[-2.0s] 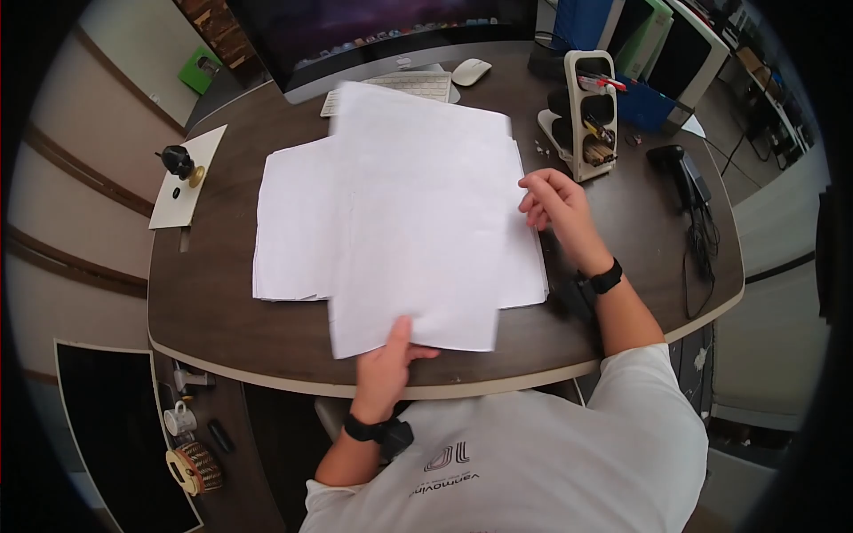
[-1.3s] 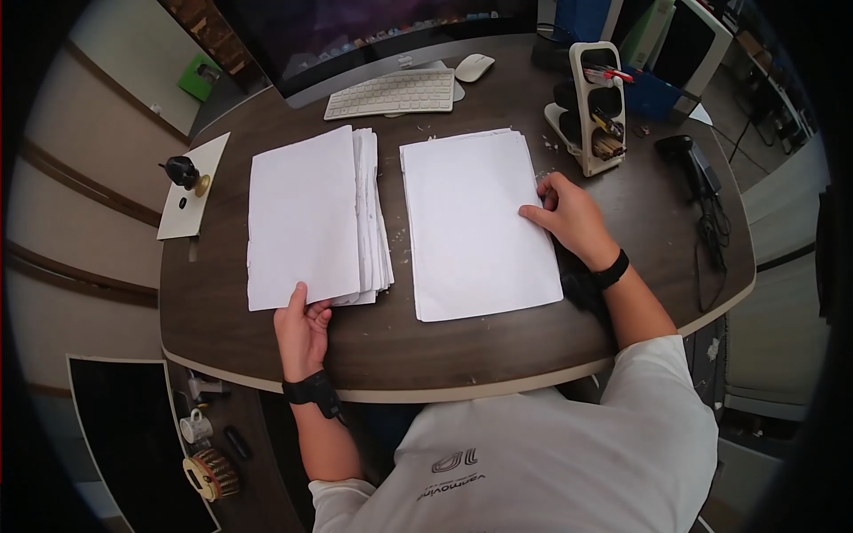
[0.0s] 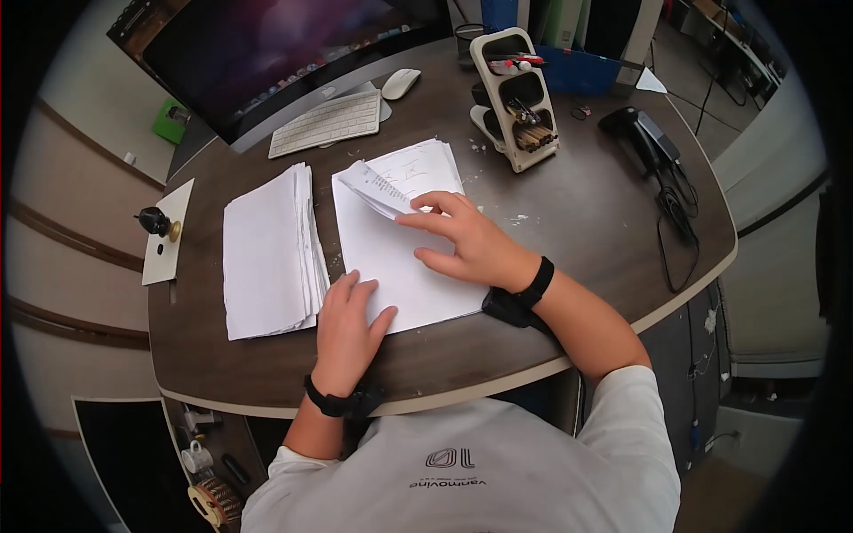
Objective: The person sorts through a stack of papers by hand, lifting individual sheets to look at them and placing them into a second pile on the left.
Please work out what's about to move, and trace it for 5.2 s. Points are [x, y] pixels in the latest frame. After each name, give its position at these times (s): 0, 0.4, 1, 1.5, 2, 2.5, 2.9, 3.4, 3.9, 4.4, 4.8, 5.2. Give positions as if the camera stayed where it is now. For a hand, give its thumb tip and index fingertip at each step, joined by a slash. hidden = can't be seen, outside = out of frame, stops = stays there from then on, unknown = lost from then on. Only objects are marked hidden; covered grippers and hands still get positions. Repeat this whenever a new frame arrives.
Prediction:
white paper sheet with writing on the back: [400, 240] [400, 232] [395, 170] [351, 190] [208, 272] [243, 270] [251, 264] [251, 264] [251, 264] [251, 264] [251, 264] hidden
paper sheet with large red characters: [424, 171] [424, 171] [424, 171] [424, 171] [424, 171] [424, 171] [362, 248] [386, 235] [385, 186] [380, 177] [362, 175] [249, 259]
left hand: [388, 309]/[370, 285] [405, 308]/[381, 278] [415, 338]/[419, 327] [342, 334]/[354, 319] [236, 334]/[250, 325] [248, 323]/[273, 328] [345, 346]/[346, 334] [370, 335]/[356, 315] [368, 295]/[339, 262] [335, 307]/[303, 262] [349, 288]/[355, 272] [247, 317]/[252, 311]
right hand: [428, 250]/[404, 218] [421, 249]/[412, 192] [456, 179]/[449, 160] [430, 225]/[418, 203] [445, 199]/[445, 177] [445, 238]/[463, 196] [448, 227]/[462, 201] [459, 203]/[467, 201] [471, 167]/[469, 153] [459, 185]/[455, 159] [456, 202]/[441, 187] [450, 201]/[455, 194]

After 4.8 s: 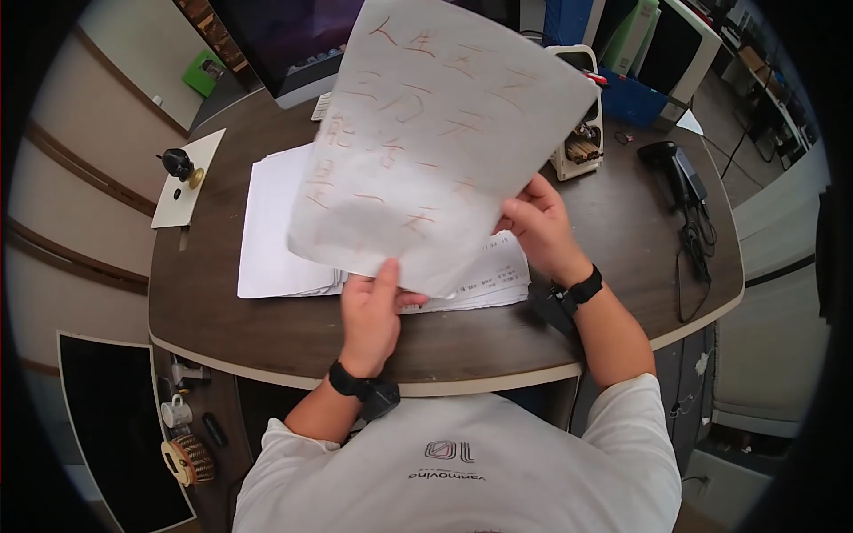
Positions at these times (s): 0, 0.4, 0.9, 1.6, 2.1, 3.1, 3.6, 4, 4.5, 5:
paper sheet with large red characters: [429, 149] [279, 216] [285, 216] [296, 212] [296, 212] [301, 216] [304, 221] [307, 222] [309, 213] [309, 213]
paper sheet with dense handwritten notes: [490, 273] [490, 273] [438, 219] [454, 219] [476, 218] [409, 255] [409, 255] [409, 255] [409, 255] [471, 220]
left hand: [390, 260]/[396, 245] [265, 274]/[271, 269] [279, 278]/[283, 266] [245, 270]/[248, 264] [267, 253]/[251, 232] [257, 199]/[255, 196] [294, 308]/[259, 248] [291, 298]/[256, 248] [283, 301]/[250, 252] [291, 308]/[284, 289]
right hand: [512, 194]/[499, 178] [500, 194]/[504, 188] [490, 230]/[507, 185] [511, 211]/[511, 174] [519, 212]/[511, 178] [302, 198]/[342, 166] [300, 148]/[327, 124] [299, 169]/[310, 150] [465, 159]/[496, 140] [507, 201]/[512, 180]

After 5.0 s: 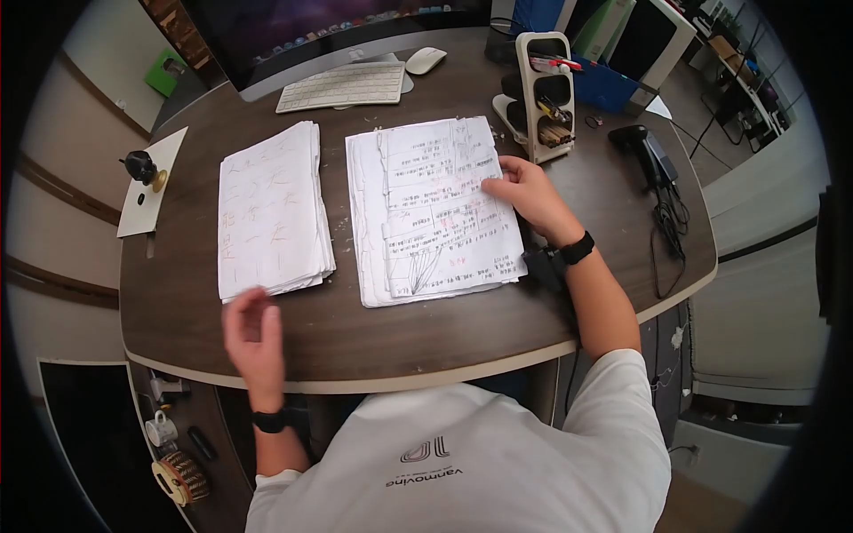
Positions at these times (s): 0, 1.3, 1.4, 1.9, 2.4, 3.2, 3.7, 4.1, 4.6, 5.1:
paper sheet with dense handwritten notes: [450, 207] [261, 187] [210, 200] [253, 209] [264, 208] [264, 208] hidden hidden hidden hidden
blank paper sheet with torn edge: hidden [435, 204] [435, 204] [434, 205] [441, 210] [379, 191] [259, 213] stops
torn paper sheet with pen scribbles: hidden hidden hidden [369, 172] [369, 172] [369, 172] [369, 172] [428, 180] [454, 164] [386, 166]
left hand: [269, 309]/[260, 290] [269, 277]/[273, 259] [230, 277]/[234, 263] [256, 268]/[259, 256] [260, 275]/[282, 275] [343, 267]/[334, 244] [249, 266]/[256, 260] [251, 281]/[278, 287] [416, 272]/[444, 287] [349, 258]/[365, 252]
right hand: [483, 186]/[486, 165] [497, 174]/[511, 180] [493, 179]/[508, 174] [476, 201]/[500, 168] [480, 214]/[493, 164] [494, 178]/[485, 179] [464, 206]/[490, 189] [481, 197]/[494, 194] [501, 168]/[492, 164] [500, 173]/[486, 177]

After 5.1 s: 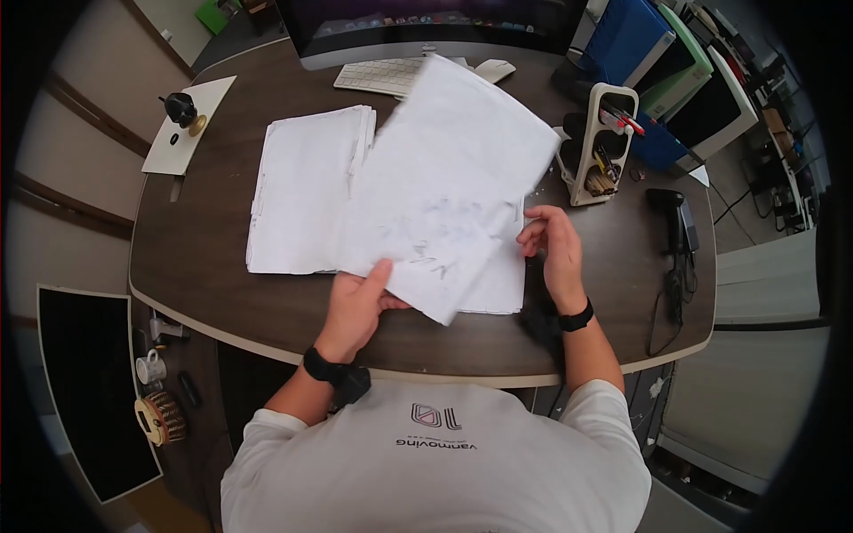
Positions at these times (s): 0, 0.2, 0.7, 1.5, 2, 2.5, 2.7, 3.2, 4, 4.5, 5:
torn paper sheet with pen scribbles: [446, 191] [310, 176] [301, 189] [307, 191] [307, 191] hidden hidden hidden hidden hidden hidden
creased blank paper sheet with torn edge: [500, 273] [500, 273] [470, 223] [483, 222] [467, 196] [293, 180] [299, 186] [311, 187] hidden hidden hidden
paper sheet with blue drawing: hidden hidden hidden hidden hidden [465, 223] [465, 223] [482, 220] [315, 162] [294, 182] [301, 185]
left hand: [387, 261]/[402, 256] [292, 260]/[307, 252] [279, 248]/[289, 244] [296, 271]/[317, 288] [425, 274]/[434, 271] [269, 244]/[273, 244] [277, 244]/[283, 245] [357, 295]/[374, 326] [300, 250]/[306, 243] [276, 239]/[282, 242] [268, 241]/[287, 251]
right hand: [545, 218]/[530, 214] [505, 232]/[522, 213] [505, 248]/[527, 206] [526, 229]/[533, 214] [520, 228]/[520, 212] [502, 248]/[528, 207] [508, 247]/[529, 204] [523, 230]/[519, 214] [518, 231]/[519, 227] [510, 249]/[531, 208] [524, 246]/[517, 223]

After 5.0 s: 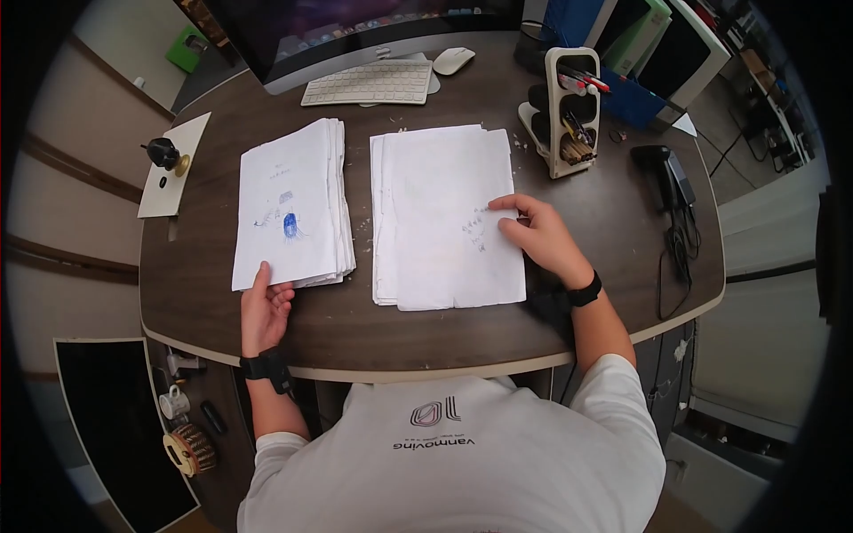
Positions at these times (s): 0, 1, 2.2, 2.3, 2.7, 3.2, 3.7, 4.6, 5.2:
paper sheet with small patch of writing: [456, 219] [303, 198] [288, 209] [288, 209] [288, 209] [288, 209] hidden hidden hidden
blank white paper sheet: hidden [443, 216] [443, 216] [443, 216] [443, 216] [462, 217] [271, 197] [292, 210] [292, 210]
paper sheet with two handwritten columns: hidden hidden hidden hidden hidden [402, 199] [402, 199] [446, 225] [449, 221]
left hand: [259, 264]/[279, 270] [296, 277]/[305, 269] [295, 296]/[318, 314] [345, 302]/[358, 301] [403, 286]/[386, 254] [428, 275]/[438, 241] [228, 263]/[222, 239] [395, 274]/[381, 257] [386, 254]/[382, 246]
right hand: [505, 227]/[495, 206] [490, 220]/[507, 185] [494, 224]/[512, 179] [499, 215]/[515, 177] [488, 222]/[500, 205] [493, 223]/[504, 186] [489, 221]/[505, 182] [499, 226]/[506, 187] [498, 220]/[510, 188]

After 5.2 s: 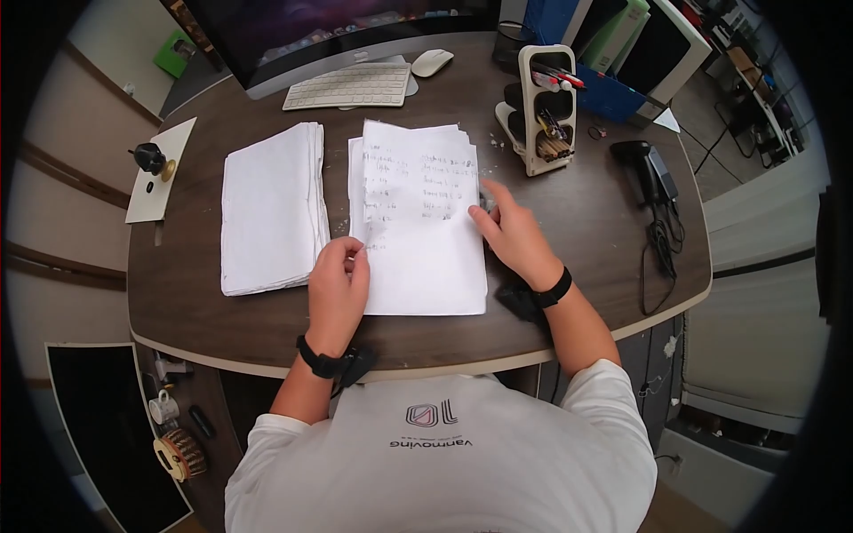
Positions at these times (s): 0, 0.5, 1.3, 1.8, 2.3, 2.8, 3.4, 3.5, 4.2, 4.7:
paper sheet with two handwritten columns: [422, 220] [252, 195] [271, 210] [264, 210] [264, 210] hidden hidden hidden hidden hidden
blank white paper sheet: hidden [413, 217] [434, 216] [424, 192] [420, 179] [270, 179] [257, 202] [259, 202] [260, 207] hidden
blank off-white paper sheet: hidden hidden [362, 226] [362, 226] [362, 226] [362, 226] [417, 217] [416, 217] [419, 218] [315, 194]
left hand: [362, 253]/[357, 246] [199, 243]/[201, 240] [218, 237]/[215, 234] [386, 283]/[403, 288] [379, 262]/[392, 258] [255, 273]/[261, 263] [244, 263]/[253, 263] [246, 264]/[254, 264] [385, 284]/[414, 298] [287, 284]/[301, 286]
right hand: [473, 218]/[485, 186] [459, 224]/[478, 181] [478, 216]/[496, 179] [477, 201]/[474, 185] [473, 208]/[475, 186] [473, 211]/[480, 196] [460, 242]/[473, 193] [461, 239]/[471, 192] [476, 213]/[468, 206] [469, 216]/[485, 178]

